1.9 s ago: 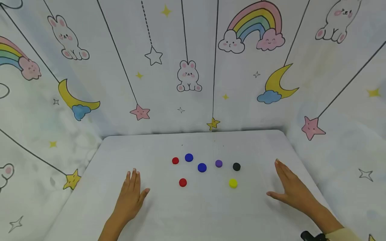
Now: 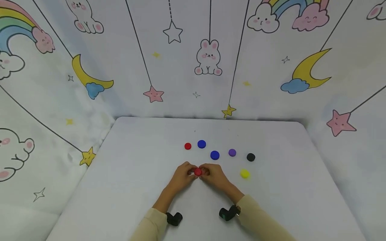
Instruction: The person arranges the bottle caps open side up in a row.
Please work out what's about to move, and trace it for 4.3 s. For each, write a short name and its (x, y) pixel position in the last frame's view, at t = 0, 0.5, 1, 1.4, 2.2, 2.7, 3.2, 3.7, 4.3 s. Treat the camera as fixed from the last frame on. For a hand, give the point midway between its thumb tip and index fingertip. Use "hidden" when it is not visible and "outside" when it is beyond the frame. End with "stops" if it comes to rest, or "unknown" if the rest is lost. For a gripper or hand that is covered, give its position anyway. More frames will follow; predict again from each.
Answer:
red bottle cap: (198, 172) (197, 174) (201, 164) (205, 156) (198, 161) (197, 160) (195, 170) (184, 172) (186, 172)
left hand: (199, 175) (199, 176) (201, 167) (205, 158) (196, 158) (195, 161) (194, 171) (184, 175) (188, 163)
right hand: (201, 175) (200, 176) (202, 165) (205, 157) (195, 162) (197, 162) (195, 172) (185, 174) (214, 157)

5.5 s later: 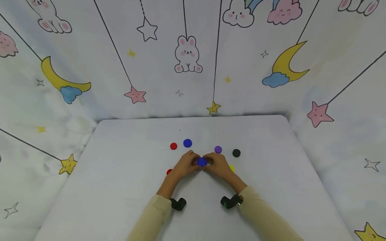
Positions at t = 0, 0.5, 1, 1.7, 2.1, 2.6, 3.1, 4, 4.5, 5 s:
blue bottle cap: (201, 162) (200, 160) (198, 159) (195, 156) (195, 162) (194, 165) (195, 165) (185, 174) (181, 173) (178, 172)
left hand: (202, 164) (200, 162) (199, 160) (194, 157) (193, 158) (193, 162) (192, 167) (184, 177) (180, 176) (178, 172)
right hand: (204, 163) (202, 161) (201, 160) (197, 161) (198, 163) (195, 167) (196, 168) (187, 176) (183, 175) (181, 175)

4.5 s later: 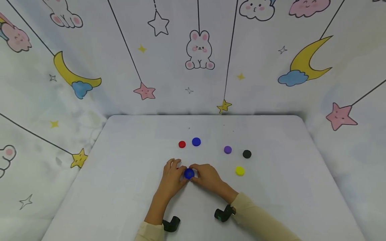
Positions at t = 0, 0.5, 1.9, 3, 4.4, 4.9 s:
yellow bottle cap: (240, 171) (240, 171) (240, 171) (241, 172) (223, 171) (219, 172)
left hand: (188, 176) (186, 172) (179, 170) (229, 170) (224, 173) (219, 174)
right hand: (191, 175) (189, 175) (187, 174) (242, 170) (225, 173) (219, 174)

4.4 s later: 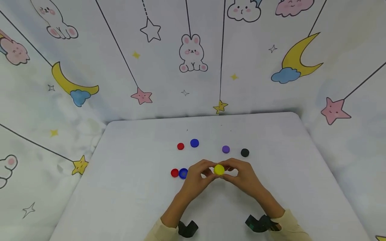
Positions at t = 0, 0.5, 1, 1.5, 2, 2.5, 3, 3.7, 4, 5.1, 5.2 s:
yellow bottle cap: (219, 170) (214, 171) (211, 169) (208, 169) (208, 169) (208, 172) (209, 172) (204, 173) (204, 175) (195, 173) (193, 173)
left hand: (220, 172) (215, 173) (213, 172) (208, 172) (209, 170) (208, 171) (208, 173) (204, 175) (203, 177) (195, 175) (194, 175)
right hand: (221, 172) (215, 172) (213, 170) (209, 170) (210, 171) (209, 175) (209, 175) (205, 176) (206, 176) (197, 175) (196, 174)

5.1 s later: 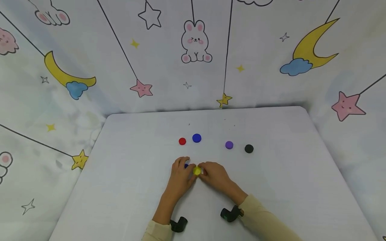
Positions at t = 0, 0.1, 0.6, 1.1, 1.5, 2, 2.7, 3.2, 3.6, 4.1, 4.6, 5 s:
black bottle cap: (249, 149) (249, 149) (249, 149) (249, 149) (249, 149) (249, 149) (249, 149) (241, 160) (230, 157) (225, 159) (221, 162) (220, 161)
left hand: (197, 173) (196, 172) (192, 173) (193, 171) (198, 166) (238, 160) (249, 151) (243, 162) (233, 160) (225, 162) stops
right hand: (200, 172) (199, 172) (195, 172) (198, 172) (220, 168) (250, 155) (252, 152) (245, 163) (235, 160) (229, 163) (226, 165) (222, 166)

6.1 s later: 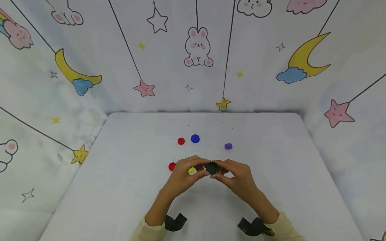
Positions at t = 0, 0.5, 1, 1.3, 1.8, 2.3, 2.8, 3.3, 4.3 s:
black bottle cap: (212, 168) (209, 171) (210, 170) (209, 169) (206, 167) (202, 169) (199, 166) (197, 166) hidden
left hand: (211, 170) (210, 174) (212, 174) (210, 172) (206, 168) (202, 171) (198, 168) (196, 167) (212, 154)
right hand: (214, 171) (212, 173) (214, 173) (212, 171) (209, 169) (205, 170) (201, 168) (199, 168) (234, 151)

